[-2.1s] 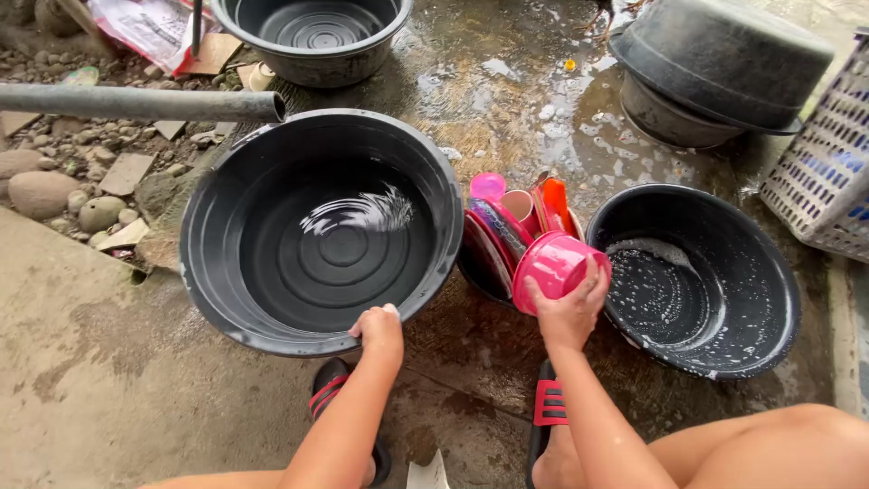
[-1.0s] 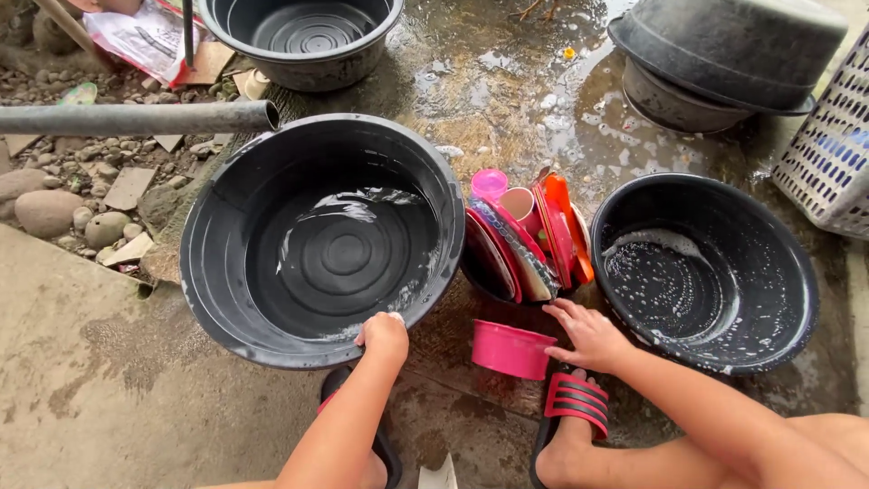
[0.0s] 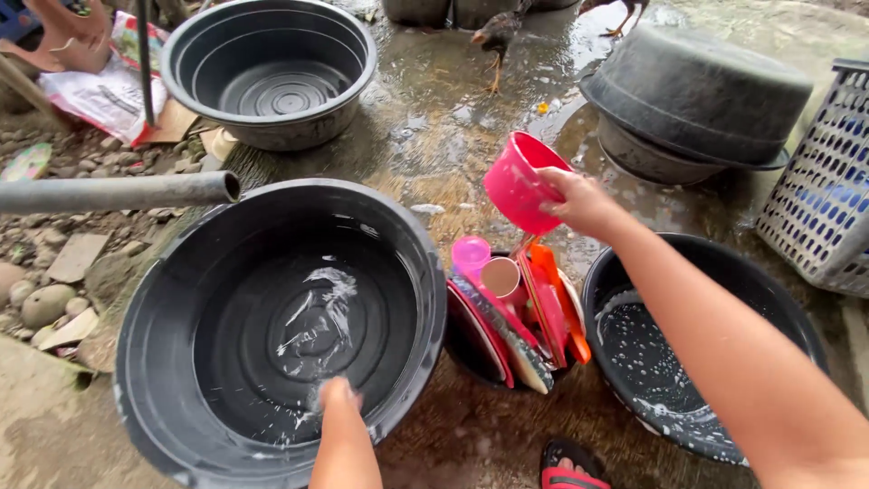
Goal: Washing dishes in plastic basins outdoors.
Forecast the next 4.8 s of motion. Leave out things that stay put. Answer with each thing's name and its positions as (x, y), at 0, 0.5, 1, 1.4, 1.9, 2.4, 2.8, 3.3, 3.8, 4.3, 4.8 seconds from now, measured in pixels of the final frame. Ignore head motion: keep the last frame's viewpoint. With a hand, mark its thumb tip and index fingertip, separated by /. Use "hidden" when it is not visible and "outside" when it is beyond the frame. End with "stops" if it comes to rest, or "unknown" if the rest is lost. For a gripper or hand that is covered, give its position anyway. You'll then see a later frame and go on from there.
pink plastic tub: (528, 183) (513, 192) (495, 180) (506, 188) (517, 195) (504, 198) (498, 203) (502, 198) (494, 212) (516, 200) (487, 210)
left hand: (354, 359)/(360, 356) (407, 216)/(401, 213) (441, 224)/(462, 217) (361, 327)/(356, 325) (458, 202)/(457, 193) (420, 274)/(433, 277) (376, 258)/(360, 254) (475, 195)/(486, 195) (362, 317)/(368, 319) (452, 178)/(449, 174) (462, 181)/(403, 177)
right hand: (544, 207)/(536, 169) (521, 186)/(523, 171) (512, 233)/(483, 227) (520, 240)/(502, 237) (527, 204)/(528, 190) (540, 239)/(524, 230) (538, 242)/(523, 236) (539, 237)/(524, 232) (536, 241)/(525, 241) (557, 228)/(548, 224) (529, 192)/(521, 200)

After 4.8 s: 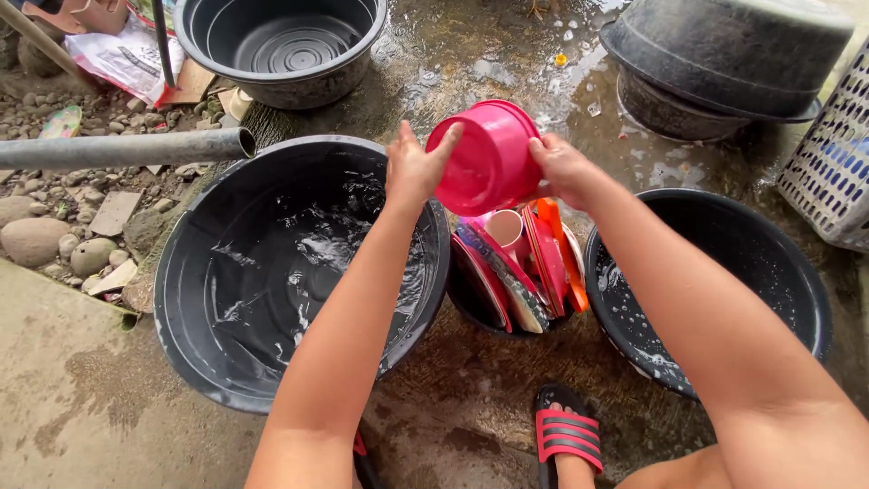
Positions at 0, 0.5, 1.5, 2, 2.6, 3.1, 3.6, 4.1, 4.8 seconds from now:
pink plastic tub: (485, 158) (302, 262) (434, 172) (443, 145) (312, 156) (364, 173) (425, 187) (433, 154) (430, 144)
round pink lid: hidden hidden (511, 237) (505, 230) (374, 253) (251, 260) stops
pink plastic cup: (472, 203) (472, 203) (472, 203) (472, 203) (472, 203) (474, 208) (491, 208) (481, 213) (458, 222)
left hand: (459, 127)/(403, 126) (324, 255)/(279, 242) (414, 181)/(368, 149) (442, 151)/(370, 128) (295, 163)/(252, 162) (350, 181)/(304, 172) (425, 195)/(372, 173) (449, 182)/(391, 135) (440, 163)/(365, 125)
right hand: (527, 139)/(520, 148) (471, 210)/(473, 190) (501, 194)/(494, 177) (492, 198)/(480, 185) (415, 224)/(400, 213) (469, 201)/(471, 190) (477, 226)/(471, 217) (459, 171)/(447, 181) (496, 168)/(481, 166)

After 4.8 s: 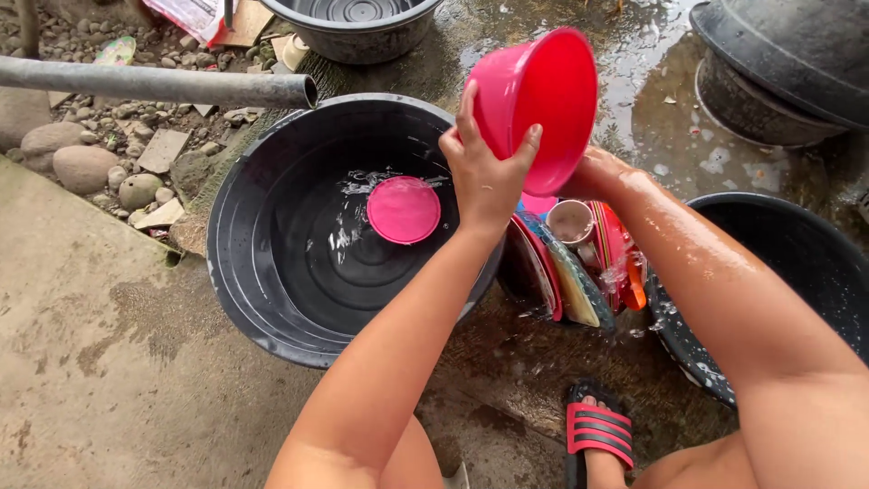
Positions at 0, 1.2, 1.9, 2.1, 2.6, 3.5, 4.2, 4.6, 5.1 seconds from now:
pink plastic tub: (535, 111) (397, 294) (488, 145) (486, 147) (480, 148) (570, 160) (417, 259) (383, 274) (450, 186)
pink plastic cup: (539, 201) (350, 195) stops
blue plastic cup: hidden (517, 212) (549, 178) (581, 164) (583, 200) (388, 186) stops
colorful striped mug: (570, 221) (570, 221) (570, 221) (570, 221) (570, 221) (575, 237) (528, 186) (452, 244) (460, 201)
left hand: (541, 133)/(468, 83) (382, 299)/(349, 285) (490, 164)/(436, 122) (482, 163)/(429, 128) (462, 158)/(420, 132) (569, 208)/(538, 132) (430, 281)/(400, 242) (383, 280)/(338, 280) (434, 206)/(396, 184)
right hand: (571, 150)/(554, 146) (518, 197)/(528, 193) (547, 212)/(546, 212) (564, 188)/(558, 189) (579, 183)/(572, 193) (579, 254)/(576, 250) (549, 162)/(543, 168) (444, 251)/(447, 238) (551, 207)/(541, 202)

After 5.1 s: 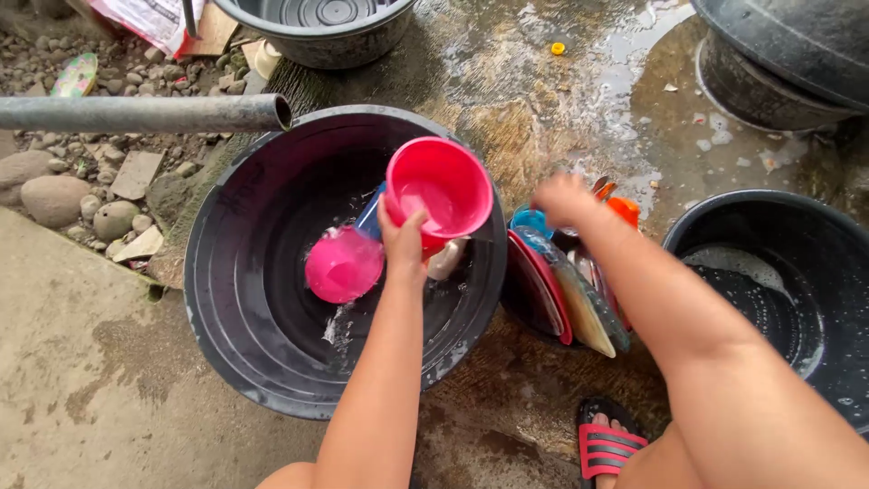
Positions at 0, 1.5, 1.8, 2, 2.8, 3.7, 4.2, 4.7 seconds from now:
pink plastic tub: (439, 192) (443, 219) (405, 252) (398, 275) (461, 203) (528, 127) (491, 149) (410, 198)
teal plastic tumbler: (531, 224) (563, 209) (456, 236) (337, 275) stops
teal plastic tumbler: hidden (535, 224) (535, 224) (535, 224) (538, 223) (560, 190) (596, 189) (527, 209)
left hand: (423, 214)/(382, 194) (460, 229)/(418, 190) (431, 276)/(394, 237) (413, 294)/(383, 256) (438, 211)/(411, 175) (540, 173)/(489, 112) (496, 176)/(435, 142) (415, 209)/(358, 195)
right hand: (546, 204)/(534, 200) (558, 173)/(544, 190) (453, 216)/(458, 225) (454, 200)/(447, 200) (541, 242)/(536, 237) (535, 220)/(540, 189) (586, 157)/(606, 156) (538, 158)/(542, 164)

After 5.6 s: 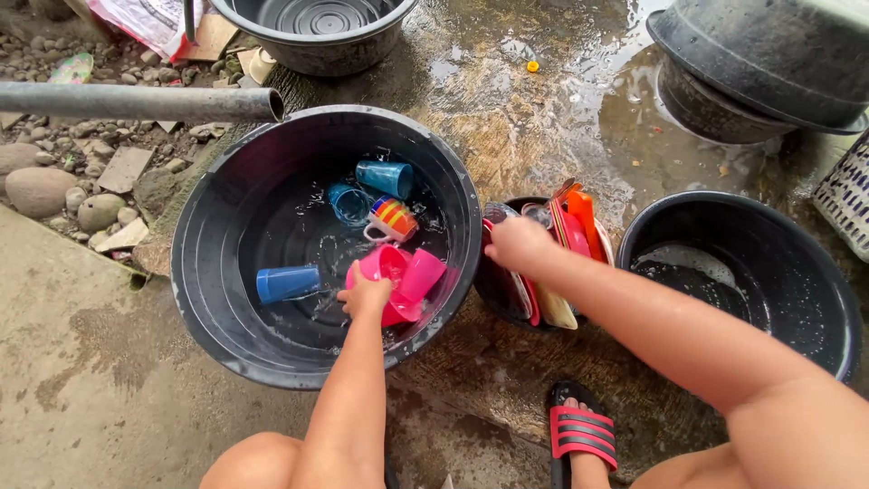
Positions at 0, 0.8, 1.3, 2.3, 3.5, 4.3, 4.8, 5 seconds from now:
pink plastic tub: (382, 283) (446, 183) (562, 128) (420, 251) (353, 299) (351, 296) (481, 201) (478, 198)
floral plate stacked with red plates: (516, 278) (517, 259) (542, 273) (538, 254) (463, 186) (372, 288) stops
cutting board and glass plate: (554, 303) (554, 303) (554, 303) (554, 303) (554, 303) (515, 258) (520, 279) (513, 277)
left hand: (383, 285)/(352, 260) (438, 192)/(393, 151) (551, 185)/(530, 110) (405, 247)/(380, 219) (378, 295)/(346, 262) (332, 302)/(310, 280) (481, 209)/(439, 162) (471, 197)/(424, 169)
right hand: (491, 247)/(504, 243) (523, 216)/(526, 209) (538, 191)/(540, 184) (541, 218)/(535, 204) (502, 150)/(511, 138) (546, 227)/(546, 215) (498, 231)/(517, 226) (509, 212)/(511, 216)

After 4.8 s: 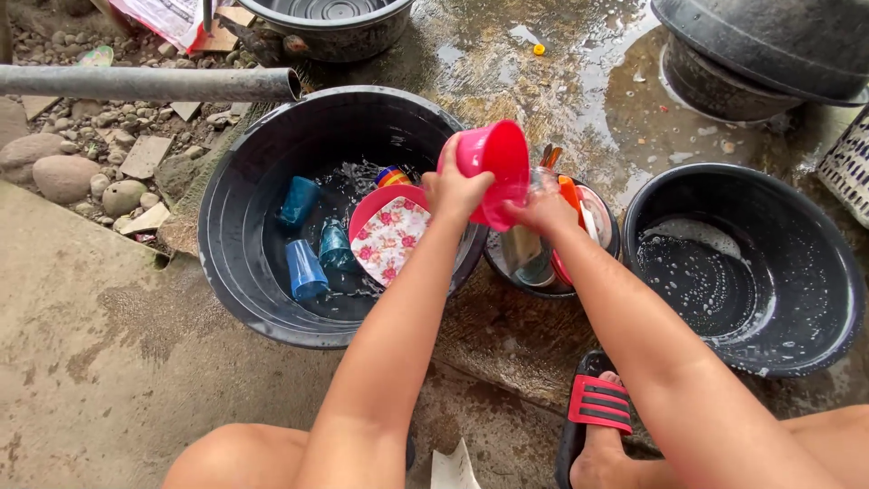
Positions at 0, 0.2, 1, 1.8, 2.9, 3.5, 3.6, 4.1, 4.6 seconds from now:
pink plastic tub: (486, 171) (483, 169) (546, 99) (349, 269) (320, 273) (350, 220) (375, 204) (487, 159) (491, 176)
cutting board and glass plate: (525, 242) (518, 242) (531, 231) (496, 134) (434, 217) stops
stack of red, orange and white plates: (578, 225) (578, 225) (578, 225) (578, 225) (558, 218) (598, 205) (599, 207) (608, 194) (596, 199)
left hand: (487, 178)/(446, 136) (477, 167)/(432, 143) (552, 147)/(525, 73) (369, 255)/(324, 235) (321, 285)/(272, 285) (348, 250)/(300, 238) (373, 236)/(325, 214) (462, 181)/(427, 146) (467, 191)/(437, 164)
right hand: (503, 204)/(520, 201) (513, 186)/(515, 193) (536, 179)/(545, 182) (542, 104)/(554, 106) (506, 259)/(521, 219) (591, 206)/(595, 172) (598, 201)/(603, 172) (609, 173)/(604, 149) (599, 170)/(605, 157)

